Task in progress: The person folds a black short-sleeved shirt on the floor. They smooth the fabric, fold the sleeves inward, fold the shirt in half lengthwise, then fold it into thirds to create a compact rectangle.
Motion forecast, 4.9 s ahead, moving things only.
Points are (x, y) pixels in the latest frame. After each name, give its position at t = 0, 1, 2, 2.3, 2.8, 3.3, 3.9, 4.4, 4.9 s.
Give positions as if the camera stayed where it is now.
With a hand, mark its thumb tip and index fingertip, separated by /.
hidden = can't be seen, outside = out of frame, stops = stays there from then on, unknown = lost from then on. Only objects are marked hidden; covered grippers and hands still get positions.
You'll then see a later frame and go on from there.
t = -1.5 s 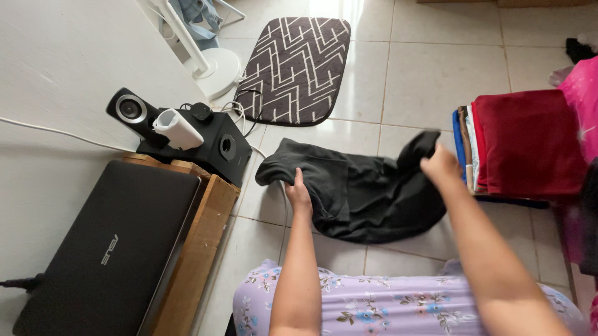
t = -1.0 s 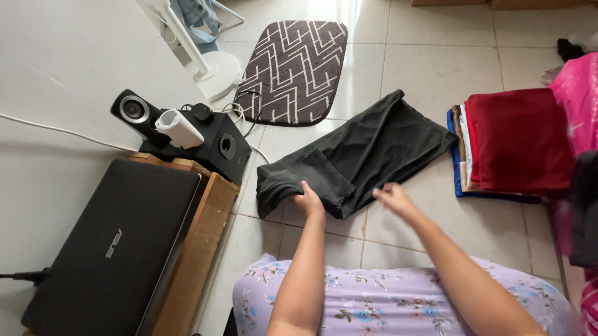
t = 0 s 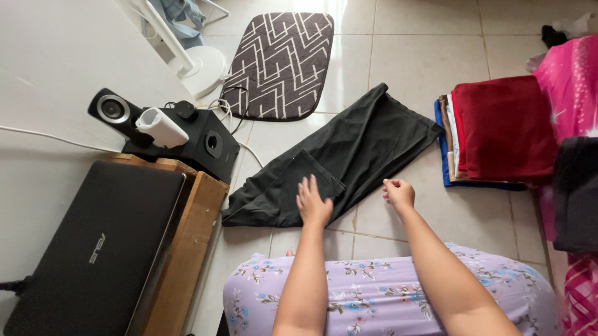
left hand: (327, 198)/(309, 172) (354, 246)/(324, 199) (338, 210)/(321, 196) stops
right hand: (384, 180)/(385, 183) (391, 170)/(397, 175) (437, 143)/(444, 136) (430, 136)/(435, 127) (419, 126)/(428, 110) (349, 169)/(346, 148) (313, 183)/(306, 160) (347, 132)/(355, 111) (384, 122)/(396, 102)

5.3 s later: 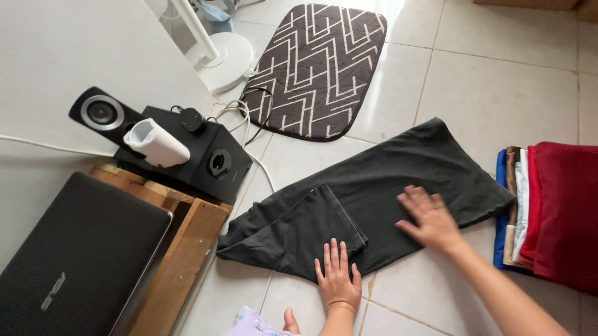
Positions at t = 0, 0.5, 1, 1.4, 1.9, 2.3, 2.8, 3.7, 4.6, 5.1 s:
black short-sleeved shirt: (368, 200) (374, 201) (373, 203) (376, 219) (385, 240) (383, 233) (366, 239) (389, 217) (386, 219) (390, 231)
left hand: (354, 265)/(341, 241) (348, 260)/(339, 241) (265, 233)/(262, 242) (245, 218)/(240, 214) (282, 256)/(284, 240) (259, 268)/(267, 248) (218, 306)/(220, 279) (350, 212)/(332, 193) (345, 260)/(334, 265) (402, 307)/(397, 327)
right hand: (401, 225)/(405, 195) (348, 252)/(342, 232) (325, 291)/(325, 263) (342, 296)/(342, 289) (303, 293)/(311, 261) (331, 294)/(327, 255) (342, 309)/(326, 268) (406, 252)/(405, 244) (438, 245)/(450, 232) (387, 282)/(428, 241)

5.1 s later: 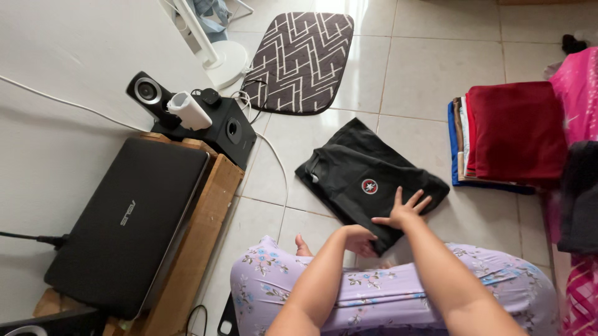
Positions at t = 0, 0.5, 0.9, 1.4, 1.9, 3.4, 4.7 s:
black short-sleeved shirt: (370, 182) (376, 176) (374, 176) (374, 168) (376, 170) (378, 173) (359, 172)
left hand: (386, 239)/(385, 257) (320, 183)/(324, 185) (323, 189)/(316, 187) (333, 191)/(326, 187) (326, 187)/(321, 187) (351, 205)/(319, 179) (331, 205)/(318, 191)
right hand: (372, 222)/(401, 187) (397, 220)/(438, 192) (419, 217)/(422, 178) (410, 209)/(408, 196) (432, 203)/(428, 202) (422, 197)/(451, 197) (399, 196)/(412, 189)

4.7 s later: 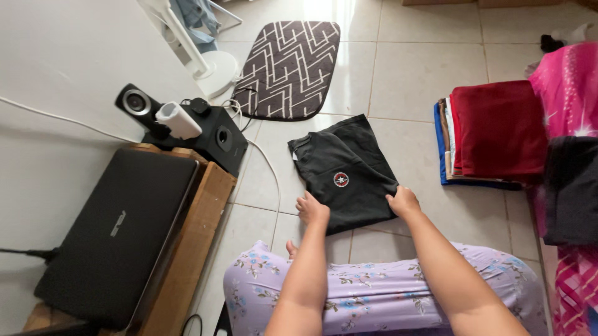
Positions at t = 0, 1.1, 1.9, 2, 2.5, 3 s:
black short-sleeved shirt: (345, 173) (343, 181) stops
left hand: (319, 207)/(306, 193) (324, 217)/(313, 213) (309, 186)/(302, 193) (311, 188)/(302, 192) (307, 202)/(306, 187) (337, 205)/(319, 179)
right hand: (385, 194)/(397, 187) (376, 206)/(396, 194) (376, 206)/(384, 204) (375, 203)/(384, 200) (390, 209)/(392, 199) (347, 229)/(353, 187)

